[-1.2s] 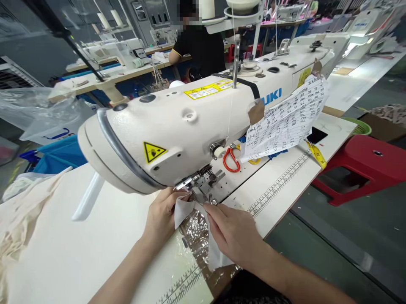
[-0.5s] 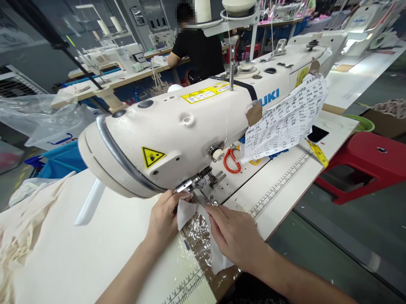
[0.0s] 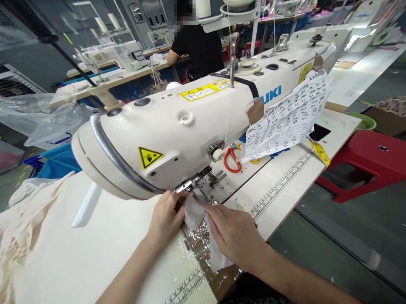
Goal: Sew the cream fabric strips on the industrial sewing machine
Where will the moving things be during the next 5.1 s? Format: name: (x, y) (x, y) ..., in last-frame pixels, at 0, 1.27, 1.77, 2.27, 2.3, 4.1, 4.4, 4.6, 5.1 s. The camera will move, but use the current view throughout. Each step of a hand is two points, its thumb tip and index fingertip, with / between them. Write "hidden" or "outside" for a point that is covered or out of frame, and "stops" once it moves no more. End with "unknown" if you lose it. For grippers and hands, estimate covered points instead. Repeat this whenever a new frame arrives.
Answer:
wooden-handled awl: hidden hidden (258, 270) (252, 266) (251, 262) (212, 229) hidden hidden hidden
sheer white fabric piece: (204, 221) (234, 262) (239, 266) (233, 270) (233, 270) (207, 251) (202, 237) (201, 243) (211, 235)
left hand: (186, 198)/(187, 197) (187, 222)/(199, 201) (185, 219)/(198, 199) (185, 217)/(196, 199) (185, 216)/(195, 199) (188, 215)/(192, 197) (189, 216)/(193, 203) (191, 205)/(193, 204) (183, 198)/(189, 199)

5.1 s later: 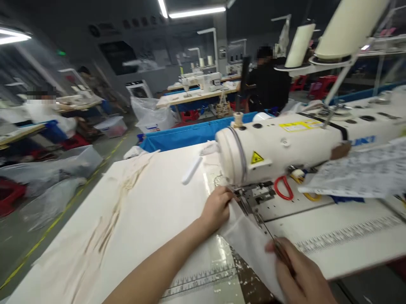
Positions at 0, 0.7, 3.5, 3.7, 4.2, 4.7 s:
wooden-handled awl: hidden (258, 220) (287, 279) (283, 277) (274, 259) (264, 246)
sheer white fabric piece: (250, 242) (243, 229) (258, 264) (259, 266) (258, 256) (258, 248)
left hand: (232, 199)/(236, 202) (235, 197)/(235, 201) (237, 215)/(245, 205) (235, 222)/(247, 207) (239, 225)/(245, 206) (242, 232)/(250, 210)

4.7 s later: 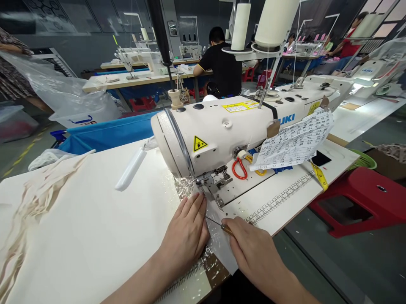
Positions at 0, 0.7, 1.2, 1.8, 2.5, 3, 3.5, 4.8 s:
wooden-handled awl: (225, 228) (215, 216) (221, 227) (247, 220) (247, 220) (243, 219) (212, 229) (222, 215)
sheer white fabric piece: (219, 232) (209, 221) (207, 218) (196, 200) (189, 193) (184, 185) (181, 181) (180, 170)
left hand: (204, 222)/(210, 198) (197, 208)/(202, 192) (205, 215)/(205, 198) (207, 218)/(207, 201) (207, 223)/(209, 203) (206, 218)/(207, 198) (199, 209)/(203, 193) (175, 161)/(176, 155)
right hand: (235, 231)/(221, 226) (223, 221)/(212, 214) (222, 233)/(214, 239) (241, 222)/(237, 227) (241, 222)/(234, 222) (242, 222)/(236, 207) (208, 225)/(200, 217) (226, 224)/(217, 206)

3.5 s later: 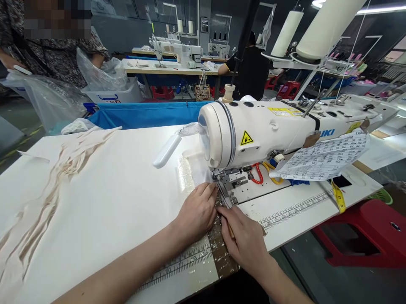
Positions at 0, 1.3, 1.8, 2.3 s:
wooden-handled awl: (228, 223) (237, 212) hidden hidden
sheer white fabric piece: (200, 172) (201, 161) (197, 170) (189, 212)
left hand: (215, 202)/(220, 188) (197, 152)/(199, 147) (181, 128)/(188, 129) unknown
right hand: (225, 218)/(217, 209) (240, 221)/(233, 202) unknown

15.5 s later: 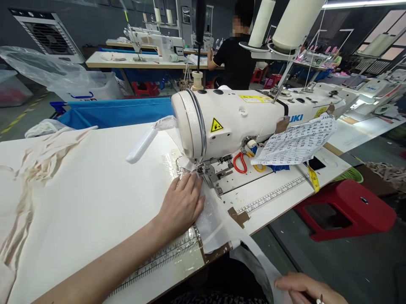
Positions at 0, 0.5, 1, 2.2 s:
wooden-handled awl: hidden hidden (279, 265) (251, 253)
sheer white fabric piece: (225, 230) (227, 222) (228, 222) (215, 226)

